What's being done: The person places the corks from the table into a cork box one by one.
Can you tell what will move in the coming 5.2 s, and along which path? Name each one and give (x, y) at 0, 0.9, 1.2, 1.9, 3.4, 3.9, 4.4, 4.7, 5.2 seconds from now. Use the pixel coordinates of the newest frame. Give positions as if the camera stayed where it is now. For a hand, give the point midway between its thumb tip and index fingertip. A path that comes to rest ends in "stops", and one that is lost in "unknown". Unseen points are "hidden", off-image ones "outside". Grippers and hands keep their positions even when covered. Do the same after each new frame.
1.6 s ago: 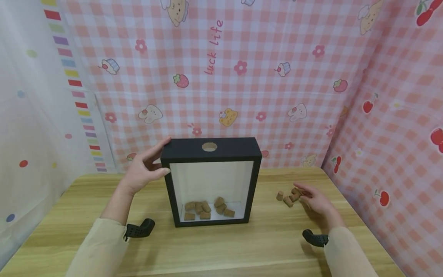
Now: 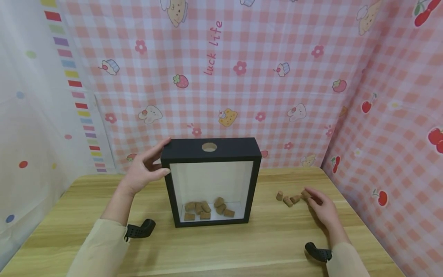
brown cork: (305, 195) (290, 165) (280, 147) (229, 138) (238, 210) stops
right hand: (303, 190) (289, 164) (280, 148) (231, 137) (255, 134) (278, 148) (286, 169) (286, 179) (292, 187)

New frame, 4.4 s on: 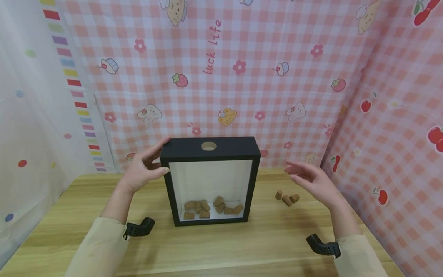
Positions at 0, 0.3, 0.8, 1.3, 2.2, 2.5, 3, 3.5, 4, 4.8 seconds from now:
brown cork: (294, 199) (294, 199) (294, 199) (294, 199) (294, 198) (296, 199) (302, 199) (299, 178) (283, 152) (230, 136)
right hand: (285, 168) (286, 178) (291, 187) (290, 192) (289, 194) (291, 194) (297, 193) (296, 175) (280, 150) (230, 135)

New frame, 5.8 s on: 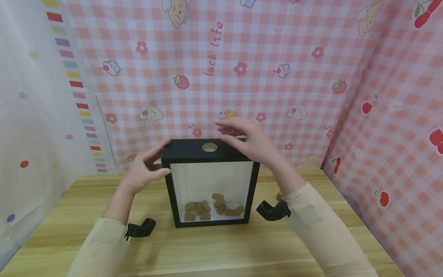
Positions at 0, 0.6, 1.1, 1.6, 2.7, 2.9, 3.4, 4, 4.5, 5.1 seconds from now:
brown cork: (288, 202) (288, 202) (288, 202) (288, 202) (288, 202) (288, 202) (289, 201) (291, 203) (296, 207) (287, 181)
right hand: (218, 132) (250, 134) (269, 147) (281, 164) (288, 191) (288, 192) (285, 195) (287, 199) (290, 203) (284, 179)

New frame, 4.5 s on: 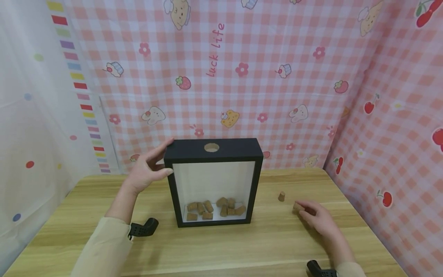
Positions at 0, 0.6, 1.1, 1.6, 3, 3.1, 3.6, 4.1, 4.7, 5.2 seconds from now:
brown cork: (298, 207) (289, 181) (271, 146) (231, 142) hidden hidden hidden hidden hidden hidden
right hand: (292, 203) (286, 179) (271, 149) (233, 141) (258, 137) (264, 138) (280, 153) (281, 170) (280, 185) (279, 189)

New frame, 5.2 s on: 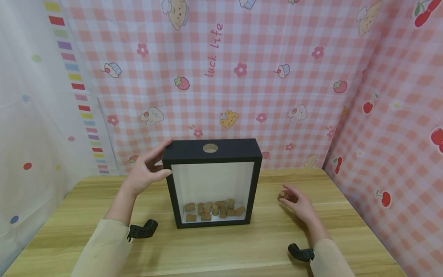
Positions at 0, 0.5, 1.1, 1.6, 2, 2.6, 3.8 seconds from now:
brown cork: (281, 196) (282, 197) (281, 173) (275, 145) (254, 137) (214, 141) hidden
right hand: (278, 189) (278, 191) (278, 169) (275, 144) (255, 134) (217, 137) unknown

